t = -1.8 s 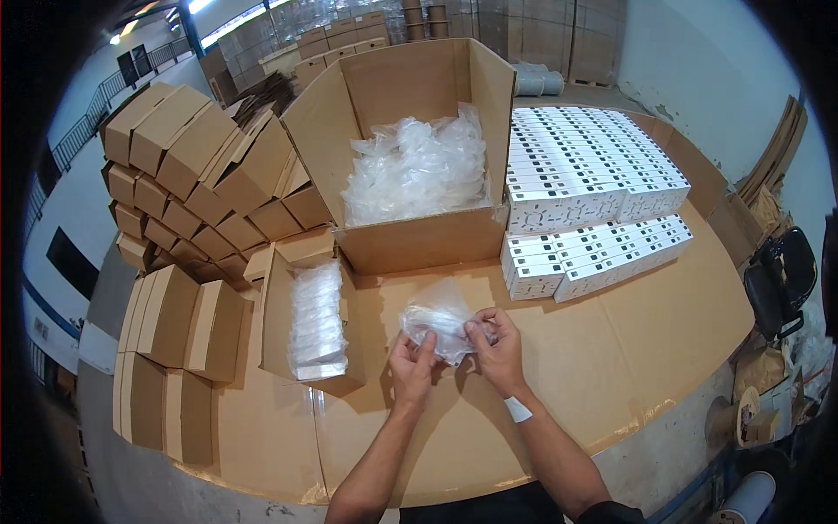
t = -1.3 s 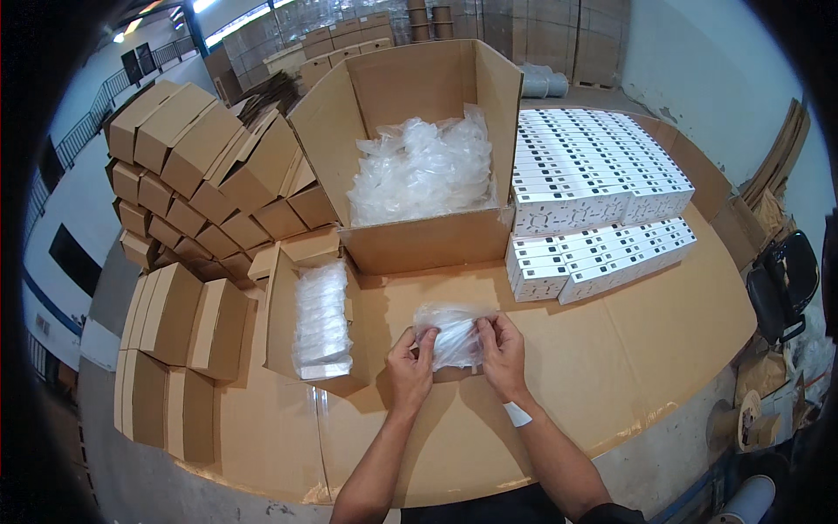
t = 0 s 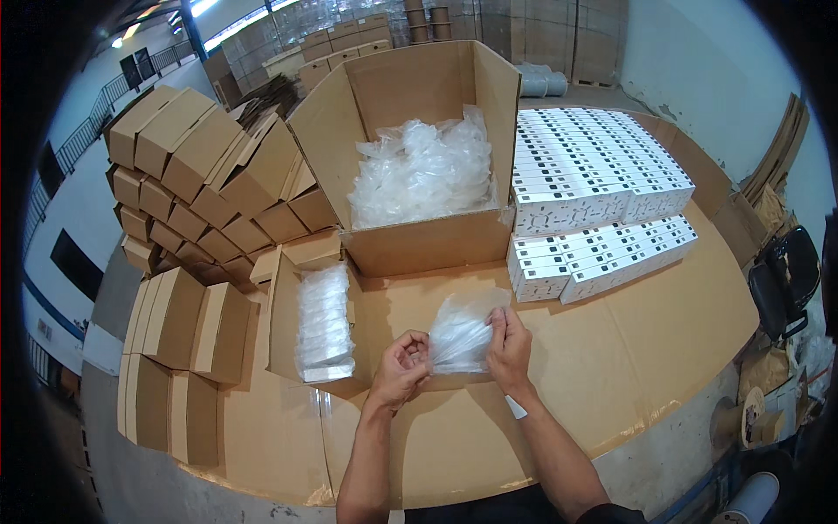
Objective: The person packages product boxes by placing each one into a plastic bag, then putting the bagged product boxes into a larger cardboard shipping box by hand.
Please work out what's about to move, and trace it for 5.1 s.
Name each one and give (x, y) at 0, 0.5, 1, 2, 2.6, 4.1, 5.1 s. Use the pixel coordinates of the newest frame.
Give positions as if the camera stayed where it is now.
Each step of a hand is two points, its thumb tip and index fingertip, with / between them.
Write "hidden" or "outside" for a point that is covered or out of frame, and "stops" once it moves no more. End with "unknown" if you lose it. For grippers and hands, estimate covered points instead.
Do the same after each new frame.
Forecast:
clear plastic bag: (465, 335) (442, 352) (459, 354) (447, 365) (448, 349) stops
small white product box: (456, 330) (456, 330) (456, 330) (456, 330) (456, 330) (449, 307) (451, 310)
left hand: (435, 361)/(432, 344) (411, 324)/(417, 338) (443, 331)/(434, 331) (448, 340)/(433, 328) (454, 347)/(440, 336) (459, 354)/(438, 337) (459, 354)/(441, 338)
right hand: (499, 310)/(493, 319) (474, 327)/(468, 338) (489, 305)/(486, 311) (443, 342)/(444, 331) (474, 293)/(471, 281) (468, 338)/(472, 289) (469, 338)/(468, 300)

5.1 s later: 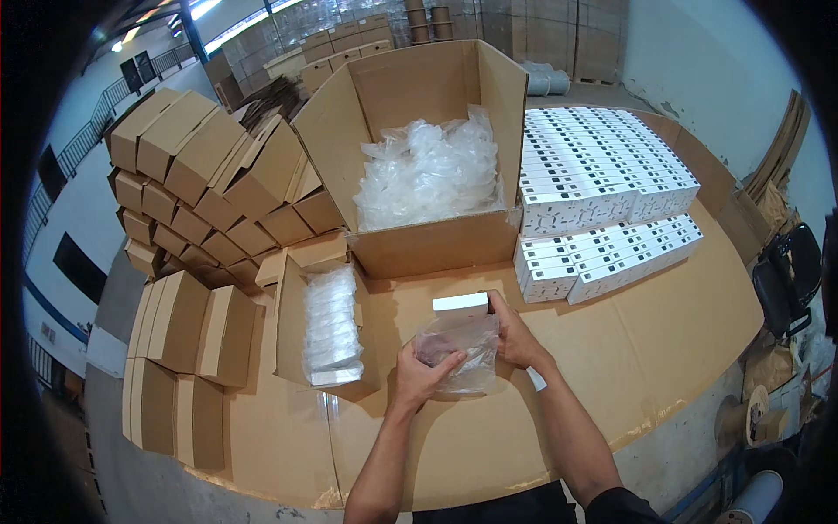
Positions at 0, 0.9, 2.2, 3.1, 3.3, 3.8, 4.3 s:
small white product box: (461, 310) (460, 308) (460, 308) (461, 311) (469, 302) (491, 267) (470, 303)
right hand: (478, 338)/(477, 301) (495, 324)/(498, 297) (461, 350)/(452, 326) (485, 318)/(478, 296) (491, 309)/(489, 286) (515, 287)/(530, 273) (500, 301)/(512, 286)

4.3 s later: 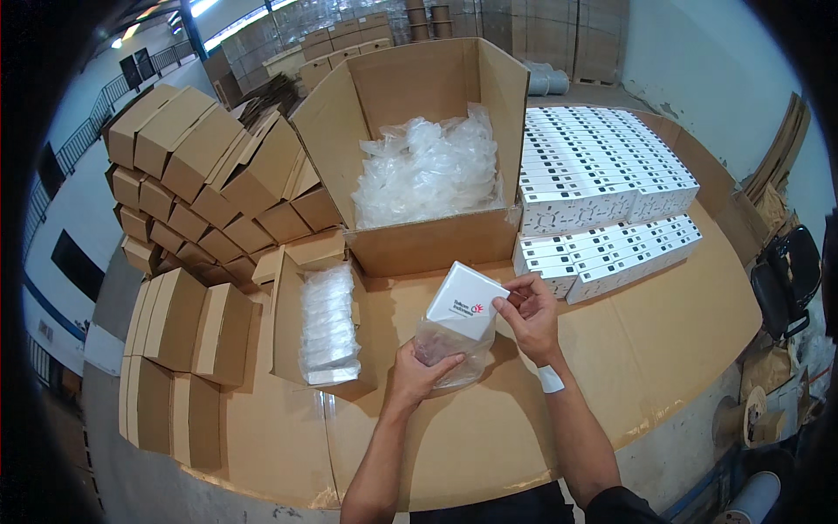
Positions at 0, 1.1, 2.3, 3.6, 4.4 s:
clear plastic bag: (457, 351) (452, 356) (453, 327) stops
small white product box: (467, 303) (447, 312) (454, 330) stops
left hand: (465, 356)/(451, 336) (430, 324)/(436, 324) (425, 315)/(428, 296) (438, 317)/(427, 317) (446, 335)/(429, 326)
right hand: (497, 301)/(509, 286) (472, 334)/(474, 286) (479, 311)/(477, 289) (481, 337)/(471, 321) (478, 331)/(474, 315)

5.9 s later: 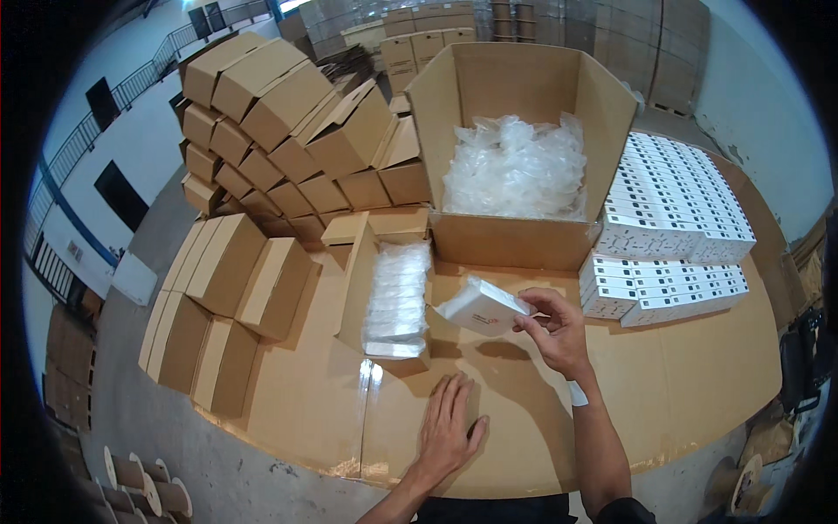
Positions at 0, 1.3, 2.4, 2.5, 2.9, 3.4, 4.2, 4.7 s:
clear plastic bag: (479, 308) (390, 338) (391, 352) (389, 353) (393, 352) (392, 349) (421, 390) hidden
small white product box: (486, 308) (390, 337) (391, 352) (389, 353) (393, 352) (392, 349) (421, 390) hidden
small cardboard shipping box: (390, 299) (390, 299) (390, 299) (390, 299) (390, 299) (390, 297) (483, 390) (503, 399)
left hand: (486, 418)/(472, 382) (483, 438)/(475, 408) (484, 439)/(477, 410) (484, 439)/(477, 410) (466, 411)/(417, 379) (431, 328)/(357, 335) (433, 416)/(410, 355) (459, 429)/(434, 371)
right hand: (521, 319)/(522, 295) (436, 346)/(402, 325) (430, 364)/(399, 339) (431, 364)/(399, 339) (450, 363)/(427, 313) (512, 407)/(510, 355) (535, 425)/(566, 375) (535, 418)/(567, 397)

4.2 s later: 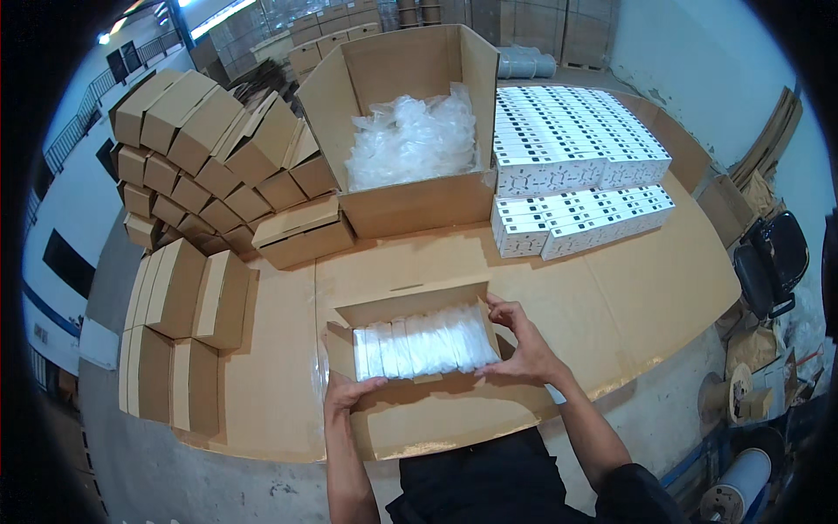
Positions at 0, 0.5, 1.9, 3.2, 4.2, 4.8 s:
small cardboard shipping box: (419, 343) (436, 344) (439, 346) (439, 344) (439, 342) (440, 337)
left hand: (386, 383)/(354, 333) (409, 387)/(373, 338) (398, 387)/(381, 367) (445, 386)/(415, 375) (441, 384)/(428, 376) (441, 382)/(427, 375)
right hand: (479, 367)/(494, 313) (476, 359)/(502, 334) (491, 373)/(495, 360) (464, 385)/(465, 374) (492, 375)/(493, 362) (506, 362)/(519, 356)

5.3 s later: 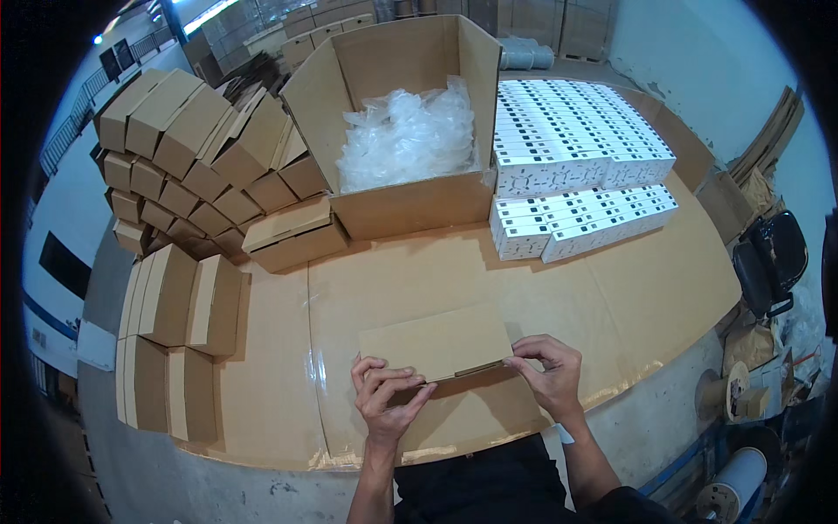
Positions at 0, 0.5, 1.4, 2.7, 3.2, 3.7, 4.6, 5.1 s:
small cardboard shipping box: (436, 346) (434, 347) (435, 352) (122, 283) (112, 290) (119, 294) (94, 286) (94, 286)
left hand: (433, 385)/(420, 382) (434, 386)/(419, 381) (420, 390)/(407, 377) (138, 315)/(106, 320) (117, 305)/(101, 316) (121, 314)/(106, 323) (128, 211)/(111, 210) (240, 148)/(231, 130)
right hand: (512, 361)/(516, 354) (511, 368)/(510, 351) (477, 375)/(476, 371) (527, 353)/(534, 335) (529, 354)/(540, 333) (534, 353)/(542, 336) (523, 357)/(524, 336) (518, 358)/(519, 340)

